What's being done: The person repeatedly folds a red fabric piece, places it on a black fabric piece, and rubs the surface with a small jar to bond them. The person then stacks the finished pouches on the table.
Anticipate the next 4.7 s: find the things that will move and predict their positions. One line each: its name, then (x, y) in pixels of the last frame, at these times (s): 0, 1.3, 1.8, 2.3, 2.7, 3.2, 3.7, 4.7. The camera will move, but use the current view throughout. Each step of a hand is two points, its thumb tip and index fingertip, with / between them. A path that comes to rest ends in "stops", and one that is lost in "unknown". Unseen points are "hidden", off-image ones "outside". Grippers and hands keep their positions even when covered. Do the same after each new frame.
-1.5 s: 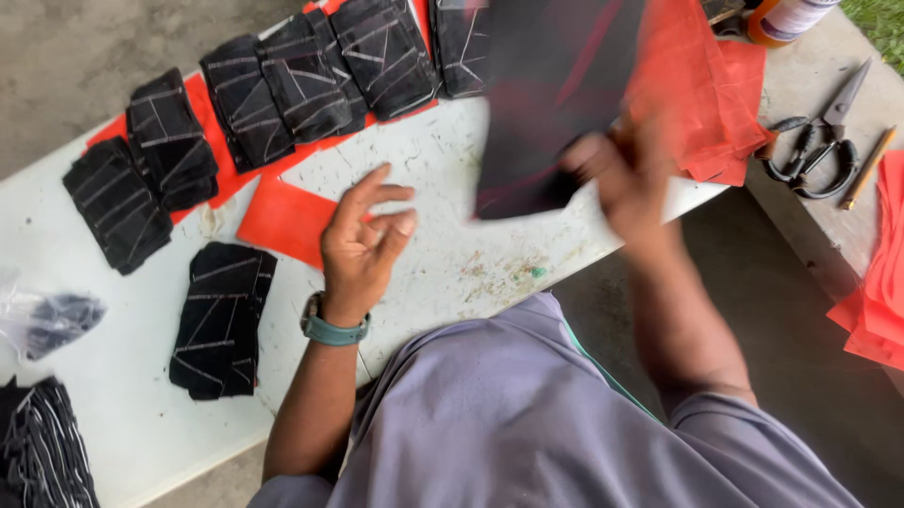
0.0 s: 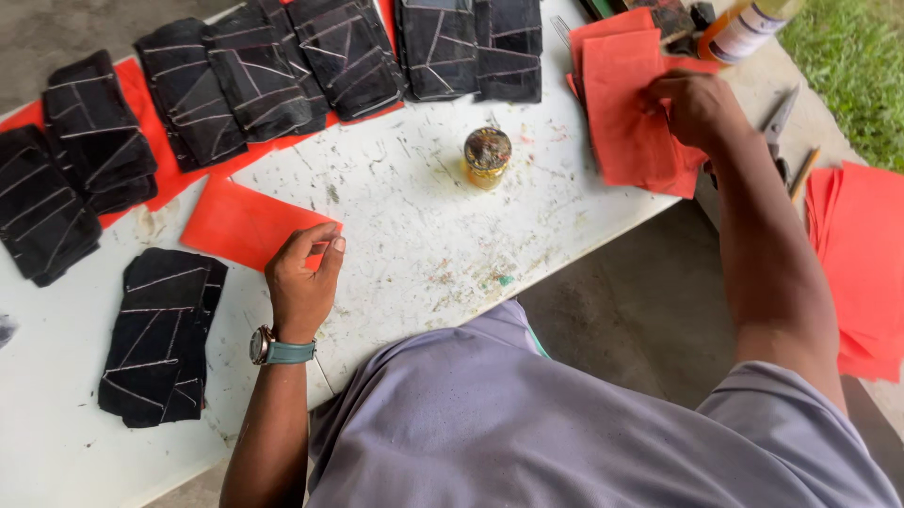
black and red fabric pouch: (627, 106) (631, 124) stops
stack of black stitched fabric pieces: (438, 49) (497, 47) outside (443, 73) (394, 159) (394, 159) (388, 129) (367, 146)
bunch of black fabric pieces: (508, 51) (565, 4) (521, 45) (561, 67) (549, 70) outside (741, 38) hidden
left hand: (339, 244)/(331, 230) (476, 118)/(440, 58) (525, 101)/(492, 4) (407, 104)/(428, 79) (493, 116)/(445, 29) (587, 44)/outside (374, 218)/(388, 121) (388, 211)/(390, 189)
right hand: (672, 103)/(650, 97) (579, 57)/(585, 49) (536, 54)/(535, 50) (648, 37)/(649, 30) (609, 31)/(603, 14) outside (829, 22)/(814, 15) (496, 275)/(475, 265)

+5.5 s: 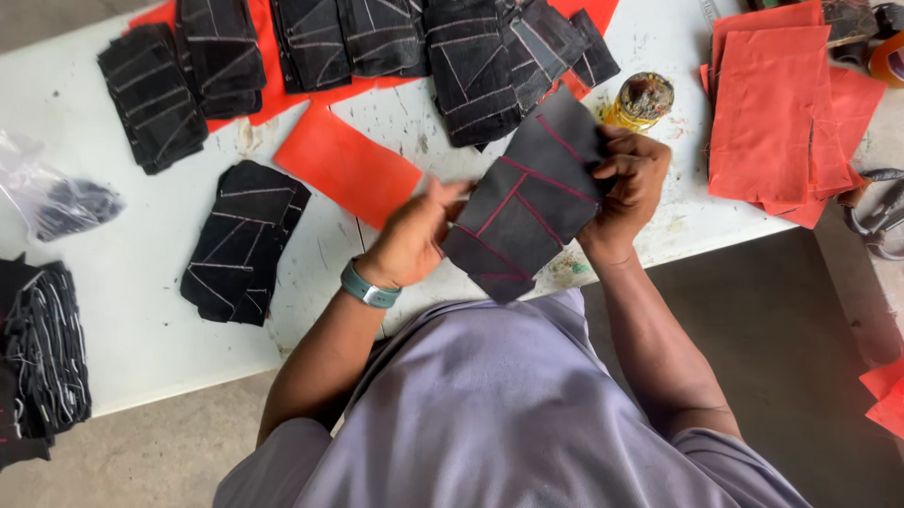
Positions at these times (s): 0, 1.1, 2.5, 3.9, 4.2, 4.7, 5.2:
red fabric piece: (347, 167) (347, 167) (308, 173) (271, 200) (334, 181) (460, 171) (461, 206)
black stitched fabric piece: (530, 198) (479, 194) (426, 240) stops
left hand: (452, 198)/(499, 173) (449, 213)/(447, 131) (385, 218)/(382, 201) (298, 170)/(306, 177) (322, 177)/(329, 169) (424, 203)/(428, 180) (434, 241)/(415, 211)
right hand: (574, 159)/(605, 176) (569, 190)/(592, 156) (597, 224)/(581, 209) (408, 180)/(406, 125) (444, 196)/(428, 170) (564, 180)/(558, 167) (566, 210)/(584, 189)

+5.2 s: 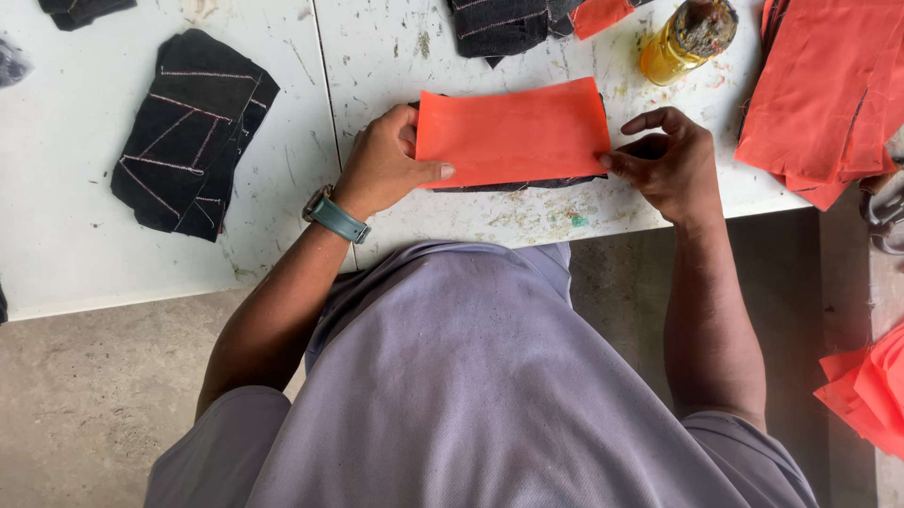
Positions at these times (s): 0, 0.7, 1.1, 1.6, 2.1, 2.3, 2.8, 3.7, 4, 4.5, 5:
right hand: (605, 160)/(630, 138) (612, 157)/(636, 135) (610, 153)/(635, 131) (612, 155)/(637, 131) (613, 154)/(636, 132) (613, 154)/(639, 131) (613, 154)/(636, 132) (614, 150)/(636, 128) (615, 150)/(637, 129) (609, 148)/(633, 123) (614, 163)/(614, 156)

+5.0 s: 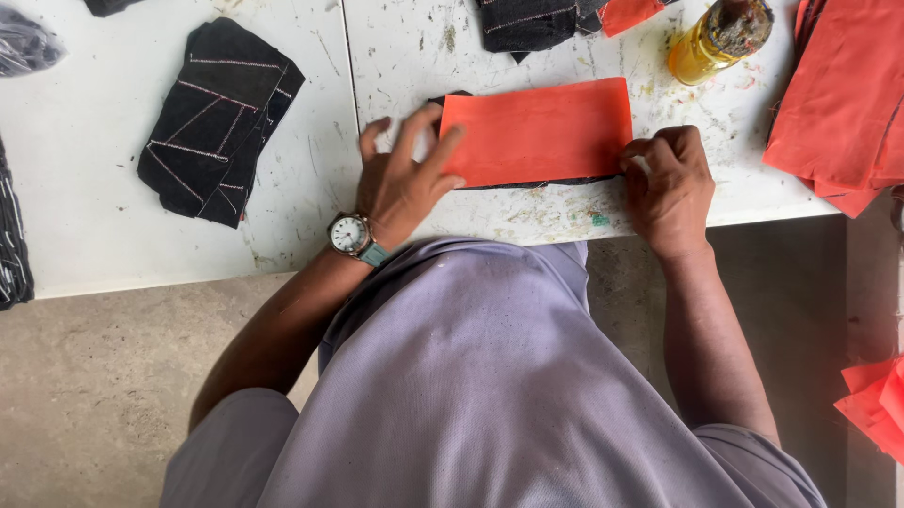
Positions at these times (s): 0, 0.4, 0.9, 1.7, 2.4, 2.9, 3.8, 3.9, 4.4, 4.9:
red fabric piece: (535, 133) (529, 130) (534, 129) (537, 126) (535, 148) (531, 151) (533, 144) stops
left hand: (462, 184)/(457, 133) (456, 200)/(478, 177) (506, 197)/(536, 158) (452, 199)/(475, 160) (428, 116)/(423, 109) (519, 131)/(508, 108) (509, 101)/(493, 86) (511, 106)/(496, 65) (514, 94)/(493, 70) (445, 111)/(437, 77)
right hand: (629, 164)/(630, 158) (610, 200)/(598, 161) (592, 203)/(549, 159) (630, 206)/(618, 153) (530, 104)/(531, 56) (547, 115)/(549, 100) (558, 98)/(561, 76) (558, 105)/(563, 73) (502, 145)/(508, 126) (489, 155)/(483, 126)

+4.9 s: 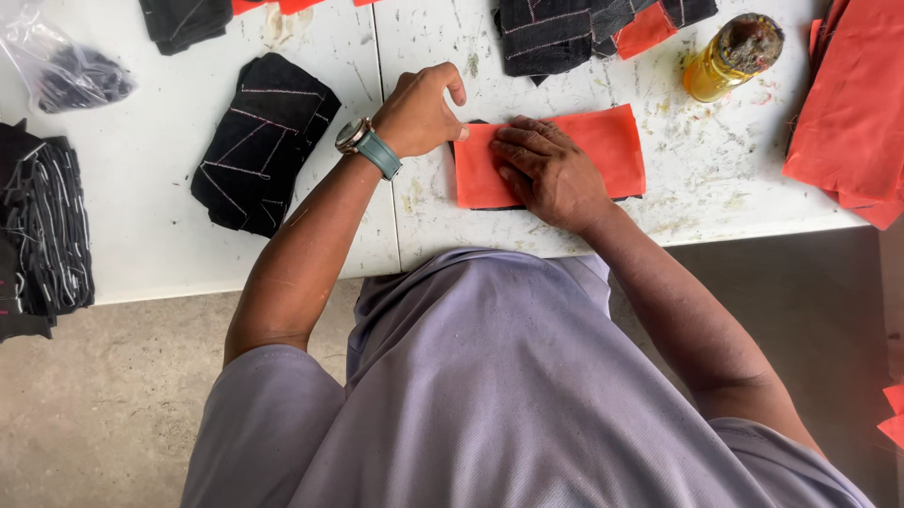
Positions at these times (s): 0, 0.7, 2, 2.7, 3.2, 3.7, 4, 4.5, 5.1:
red fabric piece: (549, 158) (547, 156) (535, 155) (541, 152) (537, 147) (538, 150) (540, 150) (495, 142) (577, 151)
small yellow jar: (733, 56) (733, 56) (733, 56) (733, 56) (733, 56) (733, 56) (733, 56) (733, 56) (657, 105)
black stitched fabric piece: (501, 207) (501, 207) (501, 207) (501, 207) (501, 207) (501, 207) (501, 207) (511, 184) (613, 190)
left hand: (461, 132)/(453, 103) (459, 134)/(427, 129) (583, 177)/(579, 173) (608, 216)/(623, 171) (564, 159)/(574, 121) (532, 155)/(531, 112) (523, 155)/(496, 92) (485, 166)/(469, 112) (598, 189)/(615, 145)
right hand: (502, 170)/(496, 144) (488, 175)/(477, 138) (614, 126)/(640, 90) (630, 127)/(634, 110) (609, 135)/(598, 124) (544, 162)/(546, 115) (559, 156)/(565, 98) (686, 133)/(755, 86) (640, 123)/(681, 54)

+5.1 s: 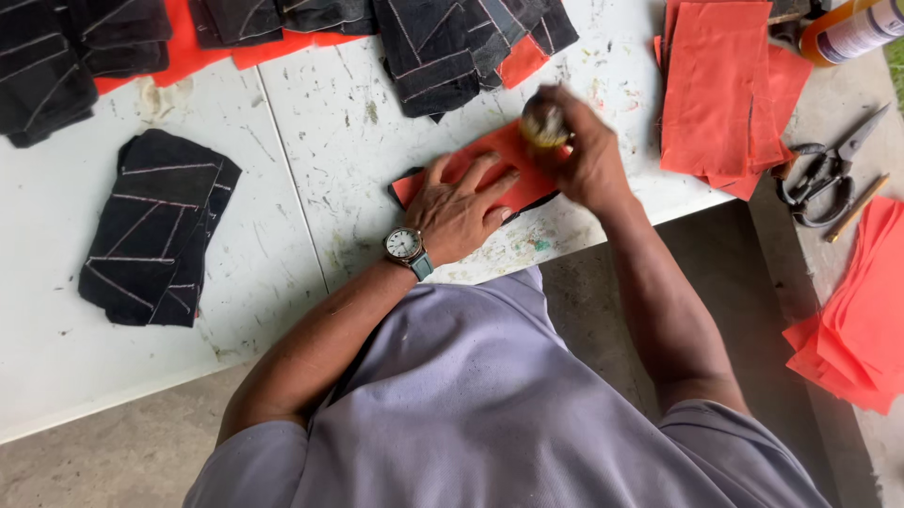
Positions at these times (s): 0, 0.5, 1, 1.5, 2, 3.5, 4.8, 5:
red fabric piece: (483, 176) (487, 176) (483, 167) (481, 168) (487, 178) (535, 178) (531, 154) (531, 153)
small yellow jar: (545, 124) (567, 120) (601, 151) (577, 146) (549, 127) (579, 83) (591, 230) (599, 227)
black stitched fabric piece: (523, 209) (527, 211) (527, 203) (524, 209) (529, 212) (492, 228) (506, 222) (504, 223)
left hand: (509, 209)/(516, 166) (508, 213)/(514, 171) (505, 207)/(515, 166) (508, 213)/(513, 171) (505, 210)/(515, 168) (518, 212)/(508, 118) (531, 215)/(514, 110) (529, 217)/(513, 111)
right hand: (534, 142)/(555, 78) (541, 147)/(554, 86) (576, 183)/(603, 129) (562, 166)/(586, 108) (542, 127)/(558, 68) (546, 103)/(569, 47) (578, 241)/(598, 193) (579, 242)/(603, 194)

